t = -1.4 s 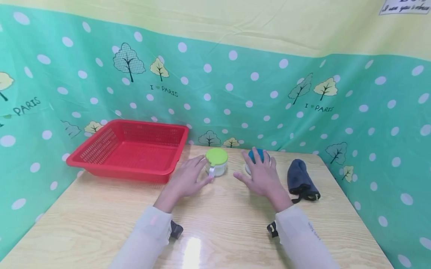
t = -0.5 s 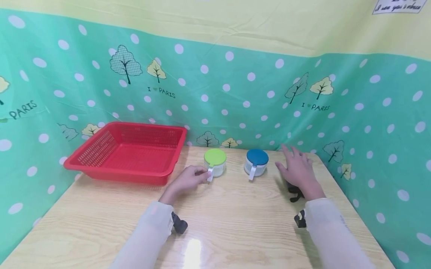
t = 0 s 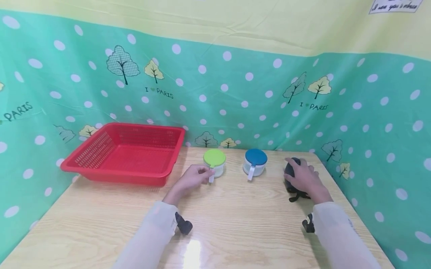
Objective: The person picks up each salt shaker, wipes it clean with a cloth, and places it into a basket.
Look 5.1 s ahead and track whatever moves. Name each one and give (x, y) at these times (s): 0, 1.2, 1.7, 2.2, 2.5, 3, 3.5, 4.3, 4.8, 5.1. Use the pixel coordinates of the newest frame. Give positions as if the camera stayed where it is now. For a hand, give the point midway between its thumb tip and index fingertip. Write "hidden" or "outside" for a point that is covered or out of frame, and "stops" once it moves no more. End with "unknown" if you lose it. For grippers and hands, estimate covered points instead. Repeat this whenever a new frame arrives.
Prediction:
salt shaker with green lid: (215, 162) (212, 162) (214, 154) (215, 155) (215, 154) (215, 153) (221, 147) (219, 147) (217, 145) (216, 144)
dark blue cleaning cloth: (294, 174) (294, 172) (290, 162) (288, 160) (286, 158) (274, 142) (252, 135) (236, 131) (229, 132) (228, 134)
left hand: (211, 174) (200, 167) (199, 162) (200, 161) (200, 160) (200, 157) (204, 150) (203, 150) (200, 148) (199, 146)
right hand: (286, 167) (291, 173) (288, 163) (287, 162) (286, 161) (277, 150) (257, 144) (243, 142) (238, 143) (238, 147)

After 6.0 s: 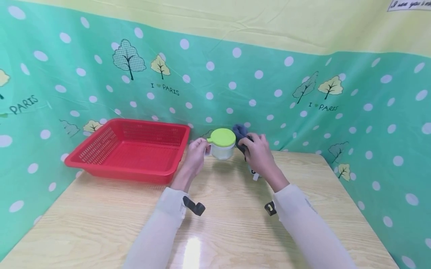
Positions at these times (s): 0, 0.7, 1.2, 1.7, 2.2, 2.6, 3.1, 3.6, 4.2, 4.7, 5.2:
dark blue cleaning cloth: (241, 137) (240, 144) (242, 136) (242, 143) (238, 149) (241, 141) (238, 148) (242, 142) (238, 149) (224, 164) (221, 158)
right hand: (241, 145) (238, 157) (242, 146) (241, 155) (238, 160) (241, 150) (238, 161) (241, 153) (239, 161) (228, 172) (227, 163)

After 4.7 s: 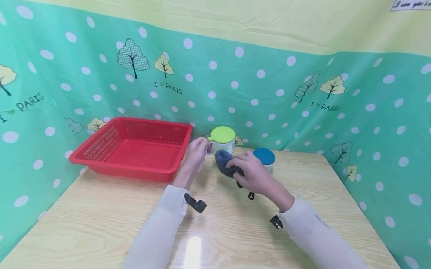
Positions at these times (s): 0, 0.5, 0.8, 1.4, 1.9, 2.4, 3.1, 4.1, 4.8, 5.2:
salt shaker with green lid: (223, 140) (224, 139) (225, 141) (224, 141) (224, 140) (224, 142) (231, 147) (235, 154) stops
dark blue cleaning cloth: (226, 162) (223, 156) (223, 166) (226, 162) (231, 160) (247, 147) (248, 137) (246, 138) (243, 136) (245, 133)
left hand: (206, 144) (206, 145) (207, 145) (206, 144) (205, 144) (206, 144) (211, 146) (214, 149) stops
right hand: (230, 170) (229, 161) (228, 170) (232, 166) (238, 163) (253, 150) (252, 145) (252, 146) (251, 144) (253, 143)

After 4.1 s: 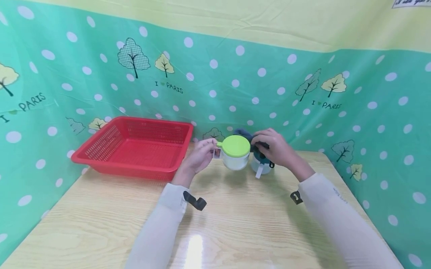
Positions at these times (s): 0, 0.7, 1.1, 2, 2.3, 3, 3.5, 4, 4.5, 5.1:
salt shaker with green lid: (236, 152) (238, 156) (236, 153) (231, 151) (233, 151) (229, 151) (231, 152) (226, 150) (230, 154) (228, 150)
dark blue cleaning cloth: (246, 137) (244, 135) (245, 132) (245, 137) (242, 131) (246, 141) (239, 131) (242, 142) (235, 136) (244, 139)
right hand: (253, 145) (252, 143) (253, 141) (248, 152) (244, 145) (247, 159) (241, 146) (242, 161) (236, 151) (243, 156)

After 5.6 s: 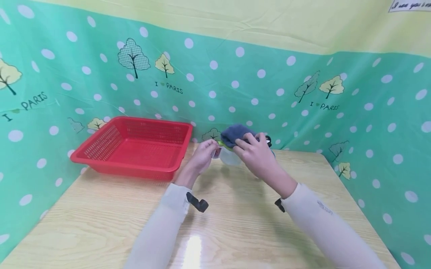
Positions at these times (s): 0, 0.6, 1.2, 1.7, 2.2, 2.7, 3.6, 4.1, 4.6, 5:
salt shaker with green lid: (228, 153) (228, 150) (230, 149) (228, 142) (226, 136) (225, 131) stops
dark blue cleaning cloth: (235, 134) (246, 137) (236, 130) (247, 134) (245, 144) (235, 155) (230, 153) (237, 148) (230, 154) (235, 150)
left hand: (216, 147) (213, 147) (215, 147) (211, 142) (209, 137) (208, 132) stops
right hand: (236, 150) (244, 153) (238, 142) (249, 139) (246, 146) (238, 154) (232, 158) (236, 155) (232, 159) (234, 155)

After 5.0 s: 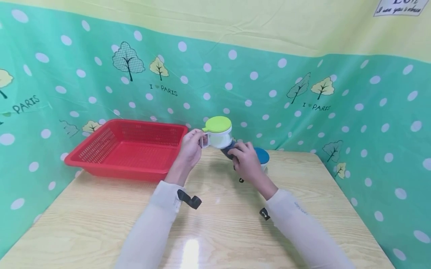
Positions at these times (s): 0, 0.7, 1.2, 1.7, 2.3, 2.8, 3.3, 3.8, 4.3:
salt shaker with green lid: (218, 132) (220, 131) (220, 131) (222, 131) (221, 131) (217, 130) (195, 128) (164, 129) (156, 138)
dark blue cleaning cloth: (230, 150) (231, 148) (224, 152) (232, 150) (224, 153) (236, 146) (243, 143) (255, 141) (271, 143)
left hand: (201, 134) (202, 133) (203, 133) (205, 132) (204, 132) (199, 132) (177, 130) (146, 133) (140, 138)
right hand: (229, 156) (230, 153) (226, 156) (230, 153) (226, 156) (237, 150) (245, 149) (257, 149) (275, 149)

